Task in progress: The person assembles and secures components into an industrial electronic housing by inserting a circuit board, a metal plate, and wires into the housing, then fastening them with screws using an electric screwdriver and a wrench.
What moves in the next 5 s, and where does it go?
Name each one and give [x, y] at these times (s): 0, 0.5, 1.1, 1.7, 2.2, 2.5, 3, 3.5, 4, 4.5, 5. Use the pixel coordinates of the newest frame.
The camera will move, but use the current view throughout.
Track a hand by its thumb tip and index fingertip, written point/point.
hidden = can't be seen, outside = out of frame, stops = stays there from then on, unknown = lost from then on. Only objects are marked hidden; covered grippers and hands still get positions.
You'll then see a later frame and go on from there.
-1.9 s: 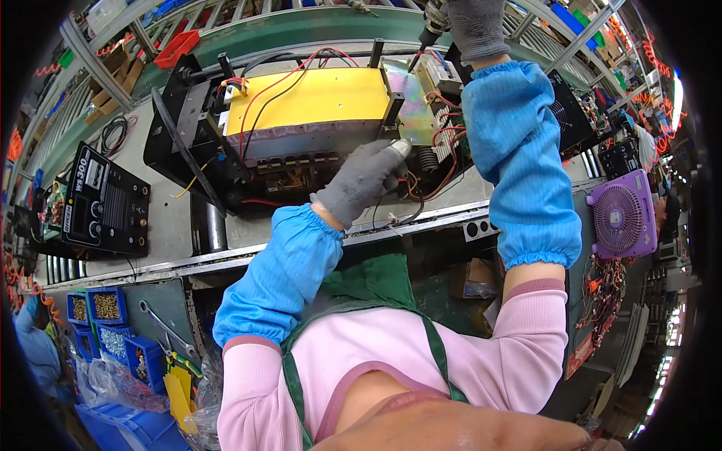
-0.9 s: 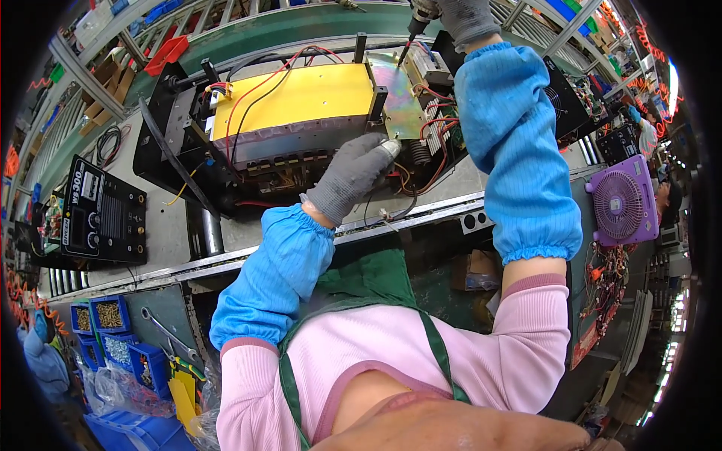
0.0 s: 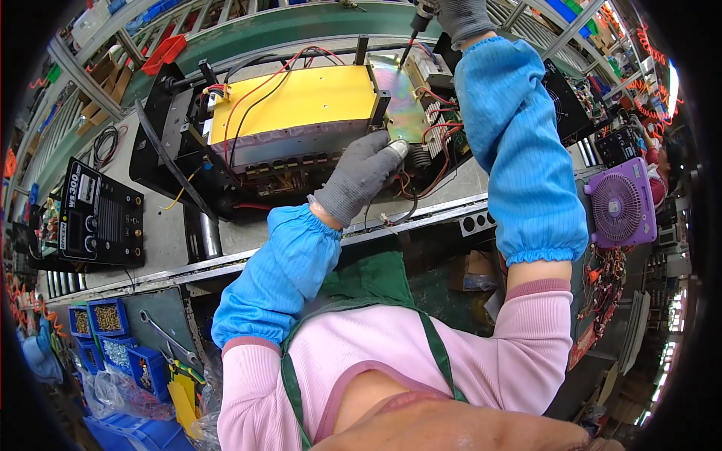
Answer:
power screwdriver: [425, 12] [457, 9] [458, 13] [398, 6] [401, 7] [396, 9] [396, 10] [397, 10] [396, 10] [398, 10] [390, 10]
left hand: [405, 146]/[408, 152] [396, 144]/[402, 152] [386, 144]/[402, 156] [388, 138]/[400, 152] stops

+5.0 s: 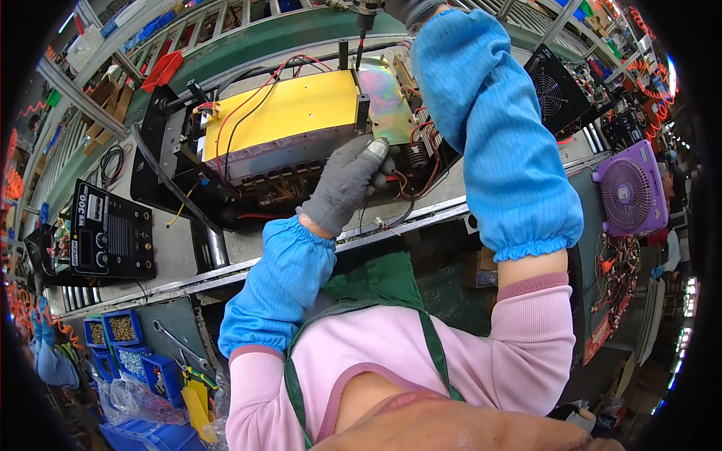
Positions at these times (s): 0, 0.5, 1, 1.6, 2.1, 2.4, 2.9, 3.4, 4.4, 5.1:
power screwdriver: [367, 11] [371, 9] [394, 4] [548, 131] [487, 221] [484, 231] [481, 233] [476, 237] [444, 261] [444, 261]
iridescent metal plate: [385, 104] [384, 102] [390, 107] [387, 115] [387, 115] [387, 115] [387, 115] [387, 115] [293, 234] [314, 260]
left hand: [382, 144]/[392, 154] [382, 144]/[391, 154] [389, 147]/[399, 158] [407, 198]/[421, 204] [295, 228]/[305, 219] [202, 267]/[210, 257] [146, 358]/[133, 363] [212, 226]/[204, 206] [298, 258]/[310, 210] [341, 305]/[313, 235]
right hand: outside outside outside [581, 123]/[528, 62] [485, 210]/[485, 200] [480, 211]/[478, 214] [483, 233]/[486, 221] [434, 222]/[439, 198] [343, 293]/[326, 268] [316, 238]/[318, 225]

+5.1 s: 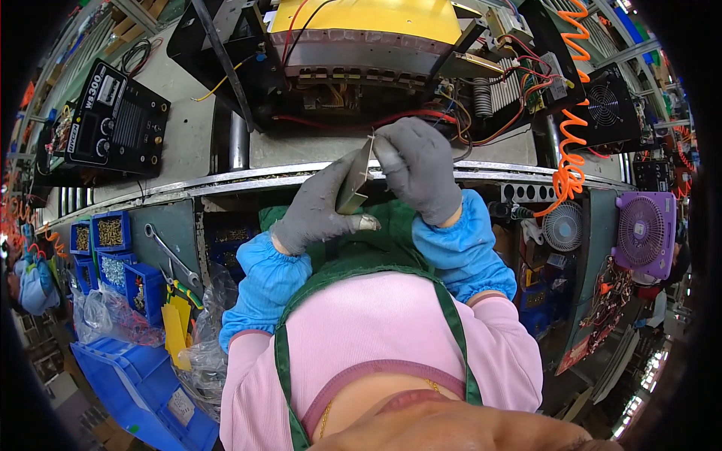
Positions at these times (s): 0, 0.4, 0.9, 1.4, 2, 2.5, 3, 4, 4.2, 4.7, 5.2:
iridescent metal plate: [357, 177] [358, 181] [361, 180] [359, 180] [360, 182] [359, 179] [355, 180] [258, 175] [248, 181] [256, 161] [199, 254]
left hand: [379, 233]/[361, 151] [375, 231]/[356, 150] [377, 230]/[363, 151] [380, 231]/[362, 154] [379, 236]/[368, 161] [377, 238]/[370, 161] [376, 235]/[372, 166] [244, 189]/[267, 134] [240, 192]/[254, 140] [285, 234]/[247, 170] [225, 277]/[197, 245]
right hand: [377, 148]/[381, 136] [383, 145]/[385, 137] [386, 150]/[387, 142] [380, 148]/[385, 136] [382, 157]/[384, 147] [380, 148]/[390, 136] [381, 150]/[378, 153] [327, 201]/[330, 191] [317, 204]/[317, 191] [305, 210]/[297, 199] [261, 265]/[261, 258]

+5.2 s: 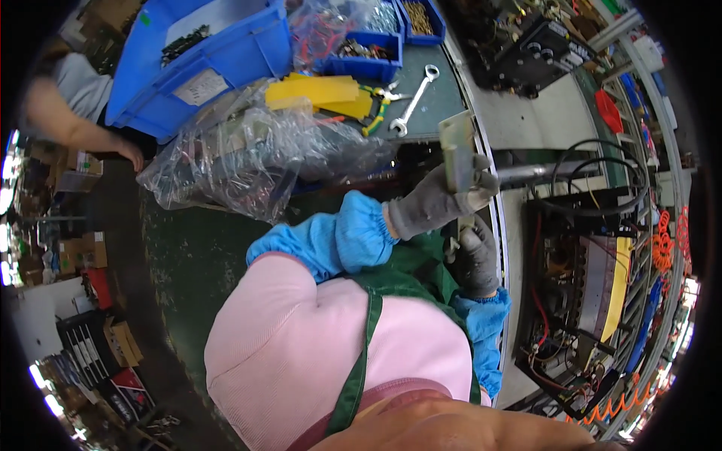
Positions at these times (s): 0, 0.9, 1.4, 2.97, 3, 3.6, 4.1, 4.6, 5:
iridescent metal plate: [458, 156] [404, 176] [342, 195] [251, 144] [249, 147] [277, 121] hidden hidden hidden
clear plastic bag of metal plates: [248, 152] [242, 148] [242, 149] [222, 135] [219, 135] [246, 126] [269, 143] [276, 135] [275, 150]
left hand: [477, 206]/[487, 167] [247, 161]/[240, 152] [215, 129]/[213, 117] [168, 128]/[169, 94] [162, 130]/[162, 96] [255, 139]/[228, 95] [251, 120]/[249, 93] [287, 148]/[288, 125] [357, 156]/[370, 132]
right hand: [469, 234]/[453, 222] [446, 210]/[433, 205] [390, 205]/[382, 204] [286, 156]/[285, 141] [284, 159]/[283, 144] [309, 119]/[313, 99] [335, 160]/[332, 135] [389, 208]/[394, 189] [449, 237]/[456, 219]

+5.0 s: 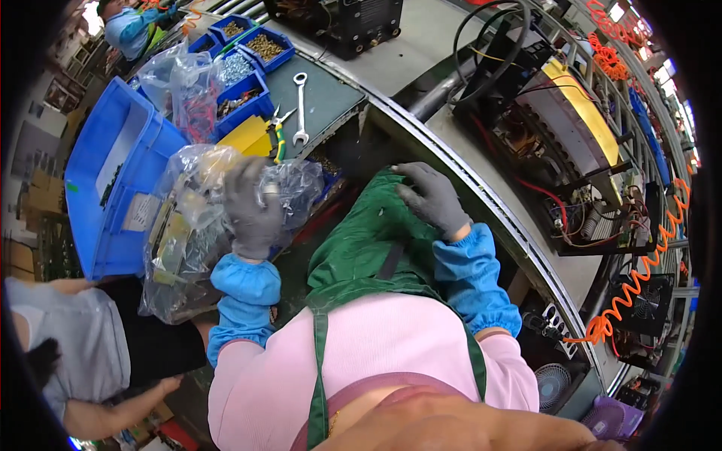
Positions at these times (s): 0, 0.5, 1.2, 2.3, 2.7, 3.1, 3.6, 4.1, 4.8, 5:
clear plastic bag of metal plates: [214, 225] [206, 209] stops
open electronic housing with yellow top: [558, 141] [558, 141] [558, 141] [558, 141] [558, 141] [558, 141] [558, 141] [555, 140] [560, 138] [548, 155]
left hand: [272, 185]/[267, 160] [447, 165]/[455, 150] [471, 174]/[476, 144] [465, 168]/[468, 138] [464, 169]/[467, 139] [456, 165]/[459, 147] [457, 88]/[439, 63] [505, 49]/[483, 21] [458, 113]/[445, 79] [390, 124]/[383, 102]
right hand: [401, 193]/[397, 174] [511, 200]/[507, 202] [521, 206]/[517, 218] [514, 206]/[511, 217] [549, 211]/[549, 213] [619, 201]/[628, 195] [624, 261]/[638, 258] [603, 242]/[620, 243] [602, 242]/[620, 242] [601, 232]/[620, 234]

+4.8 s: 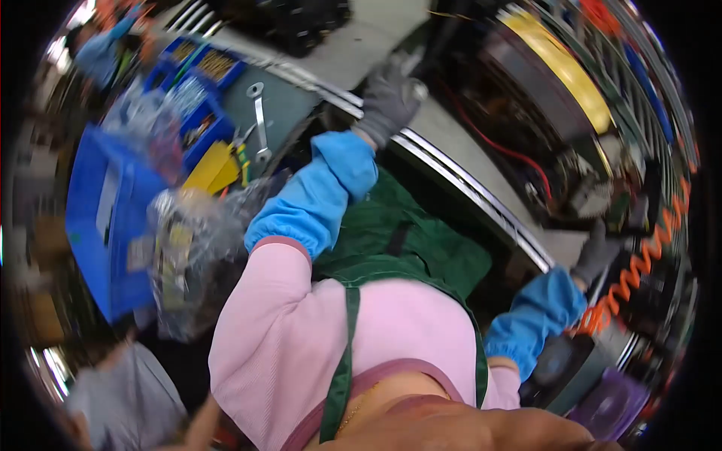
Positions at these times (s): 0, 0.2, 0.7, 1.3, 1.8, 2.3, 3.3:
open electronic housing with yellow top: [541, 113] [525, 137] stops
silver combination wrench: [259, 122] [259, 122] [259, 122] [256, 102] [443, 246] [526, 261] [558, 238]
left hand: [422, 93]/[401, 58] [348, 119]/[337, 97] [261, 136]/[252, 127] [251, 114]/[255, 112] [420, 246]/[430, 236] [441, 126]/[445, 119] [443, 144]/[449, 132]
right hand: [600, 220]/[621, 218] [599, 208]/[621, 209] [596, 208]/[629, 213] [518, 244]/[525, 238] [454, 253]/[468, 232] [501, 286]/[490, 285] [552, 262]/[553, 255]

